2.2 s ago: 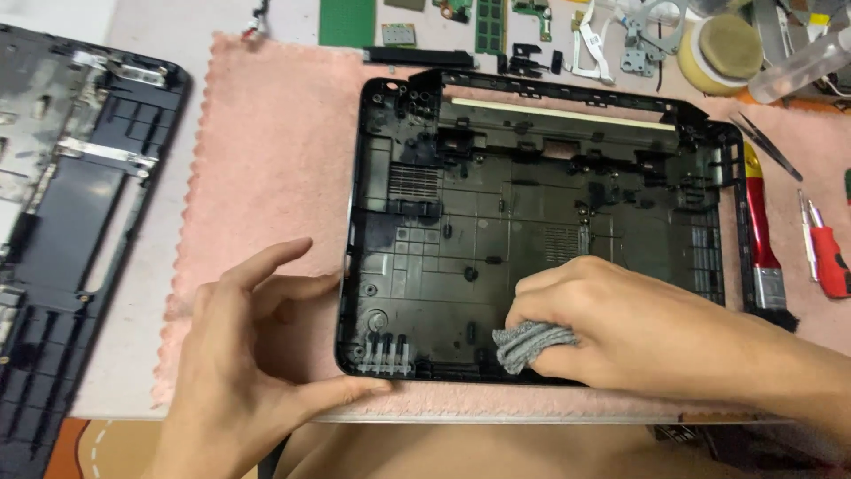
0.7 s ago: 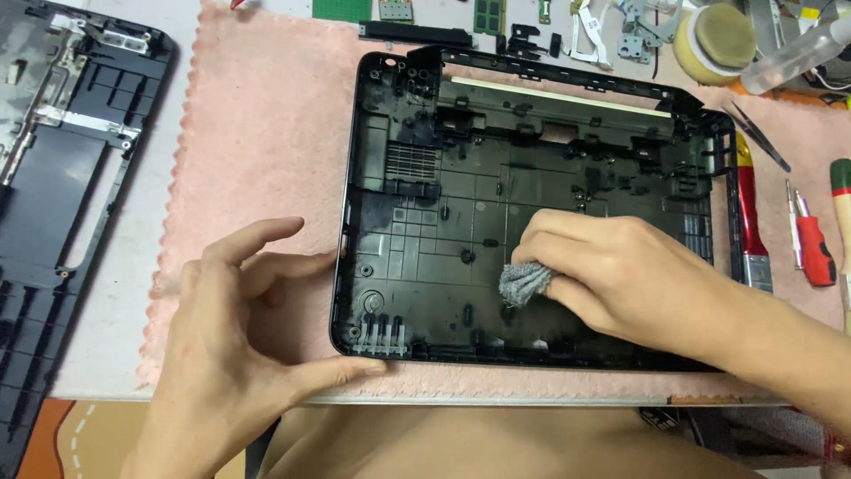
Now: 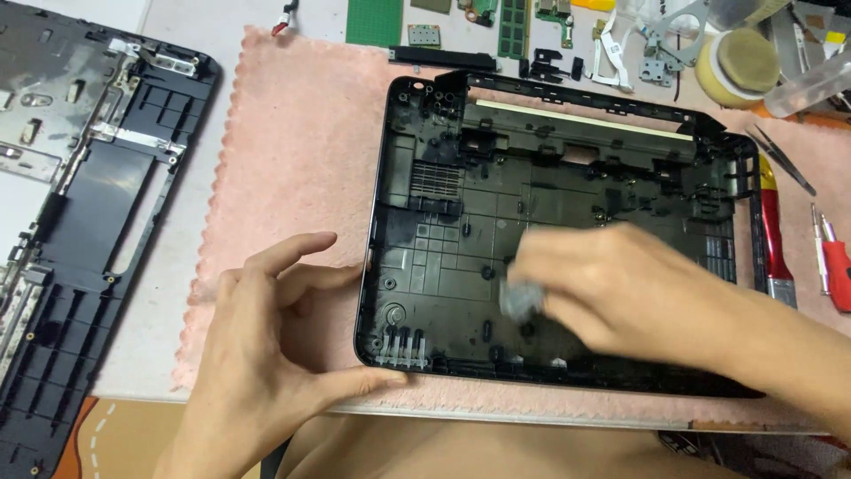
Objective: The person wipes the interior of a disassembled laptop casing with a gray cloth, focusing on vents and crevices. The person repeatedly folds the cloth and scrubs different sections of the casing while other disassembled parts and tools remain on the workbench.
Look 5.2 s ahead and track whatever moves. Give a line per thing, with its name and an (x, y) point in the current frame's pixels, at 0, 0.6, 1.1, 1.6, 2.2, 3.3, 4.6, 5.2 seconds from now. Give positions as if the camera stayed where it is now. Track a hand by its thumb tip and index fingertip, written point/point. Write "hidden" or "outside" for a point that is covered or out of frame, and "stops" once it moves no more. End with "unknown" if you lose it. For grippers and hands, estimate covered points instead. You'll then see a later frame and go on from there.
gray cloth: (521, 298) (503, 268) (529, 296) (557, 341) (548, 355) (589, 316) (581, 345) (582, 290)
right hand: (541, 296)/(516, 297) (520, 264)/(506, 258) (563, 277)/(527, 295) (586, 313)/(592, 330) (569, 334)/(596, 352) (603, 334)/(606, 318) (609, 351)/(621, 351) (614, 295)/(604, 306)

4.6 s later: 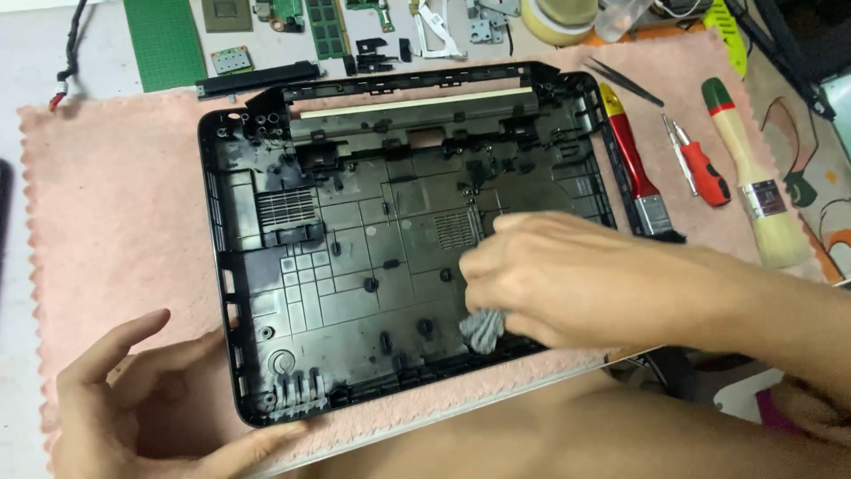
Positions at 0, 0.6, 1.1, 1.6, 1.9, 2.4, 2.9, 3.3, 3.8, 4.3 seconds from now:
gray cloth: (483, 329) (465, 276) (467, 278) (464, 267) (463, 274) (433, 281) (407, 252) (500, 162) (685, 202) (645, 284)
black laptop bottom casing: (428, 237) (425, 236) (429, 234) (427, 236) (429, 236) (427, 231) (435, 231) (446, 234) (431, 241) (386, 255)
left hand: (312, 429)/(166, 323) (306, 429)/(166, 322) (309, 432)/(165, 318) (308, 438)/(159, 320) (308, 437)/(161, 320) (302, 442)/(157, 322) (302, 450)/(165, 324) (272, 417)/(150, 293) (230, 317)/(211, 294) (110, 294)/(118, 260)
right hand: (510, 325)/(518, 323) (495, 272)/(490, 284) (496, 285)/(505, 280) (498, 264)/(518, 253) (480, 282)/(473, 277) (448, 275)/(439, 275) (409, 245)/(399, 251) (462, 174)/(467, 146) (678, 164)/(652, 154) (624, 248)/(579, 218)

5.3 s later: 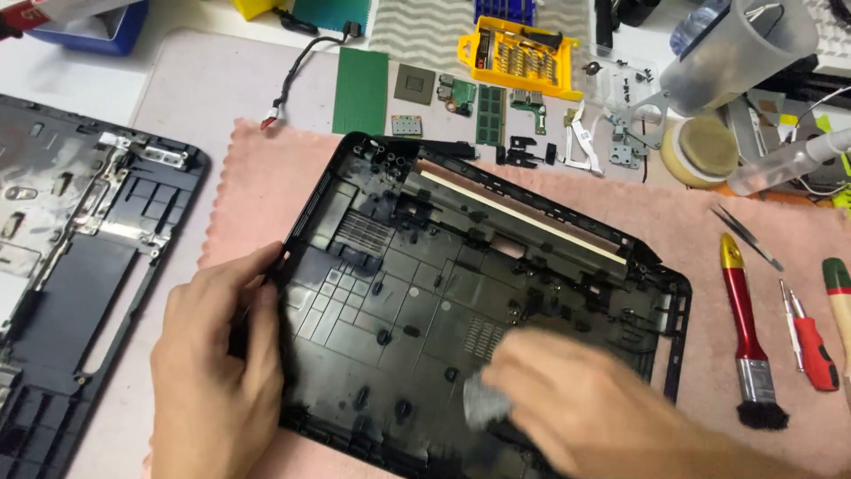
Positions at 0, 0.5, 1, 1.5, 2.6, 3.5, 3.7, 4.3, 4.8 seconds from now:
gray cloth: (484, 402) (502, 317) (475, 412) (511, 321) (439, 326) (402, 337) (394, 317) (375, 274) (392, 253)
black laptop bottom casing: (472, 326) (480, 330) (501, 322) (513, 317) (510, 320) (465, 317) (470, 319) (458, 312) (455, 306)
left hand: (268, 293)/(275, 253) (273, 293)/(278, 254) (279, 282)/(279, 248) (282, 280)/(277, 249) (284, 283)/(294, 251) (263, 284)/(274, 252) (258, 287)/(272, 257) (251, 295)/(266, 265) (249, 293)/(266, 264)
right hand: (511, 422)/(479, 383) (516, 334)/(507, 306) (461, 467)/(494, 425) (563, 335)/(545, 339) (464, 310)/(456, 339) (429, 324)/(400, 318) (432, 309)/(387, 302) (395, 273)/(377, 265) (411, 259)/(396, 249)

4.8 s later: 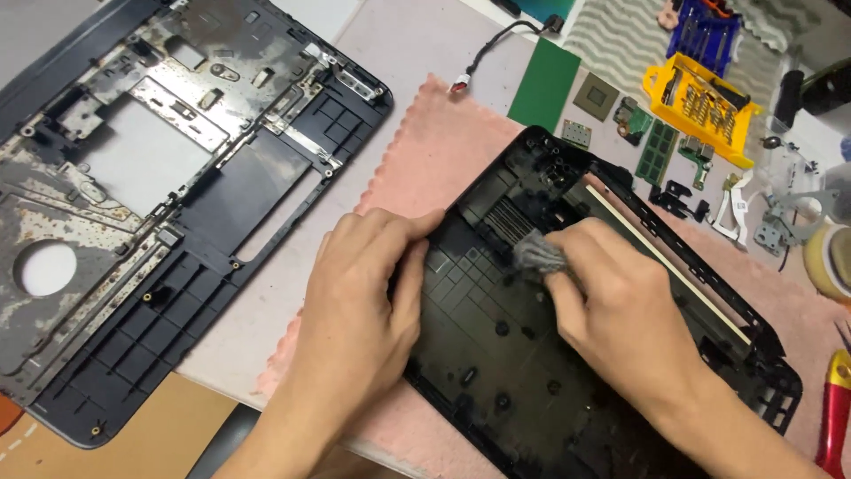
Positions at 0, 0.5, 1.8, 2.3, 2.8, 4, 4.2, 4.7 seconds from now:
gray cloth: (537, 253) (553, 260) (551, 234) (536, 276) (563, 279) (693, 331) (714, 331) (714, 348)
black laptop bottom casing: (585, 326) (588, 324) (583, 317) (587, 320) (588, 318) (605, 359) (589, 352) (589, 352)
left hand: (418, 245)/(438, 223) (421, 247)/(438, 223) (426, 240)/(441, 215) (426, 241)/(443, 217) (426, 239)/(443, 215) (496, 300)/(504, 272) (553, 363)/(557, 329) (598, 344)/(572, 324)
right hand: (554, 265)/(544, 251) (562, 273)/(550, 256) (585, 242)/(565, 220) (555, 295)/(543, 271) (574, 295)/(560, 272) (682, 318)/(673, 290) (709, 319)/(703, 288) (715, 326)/(696, 289)

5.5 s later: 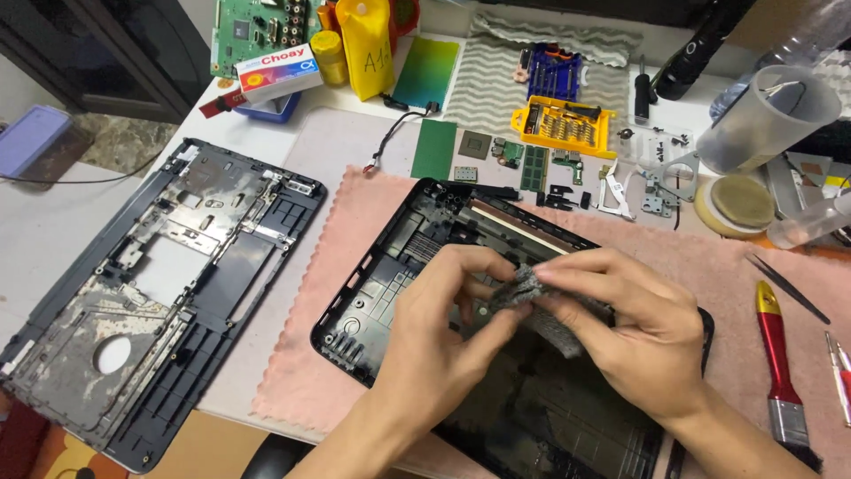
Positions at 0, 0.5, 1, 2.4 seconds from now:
gray cloth: (539, 303) (532, 304) (505, 315) (455, 257)
left hand: (519, 304)/(508, 278) (503, 325)/(519, 304) (512, 343)/(464, 355) (365, 243)/(391, 211)
right hand: (541, 296)/(541, 276) (530, 320)/(521, 316) (519, 318)/(526, 314) (474, 263)/(452, 260)

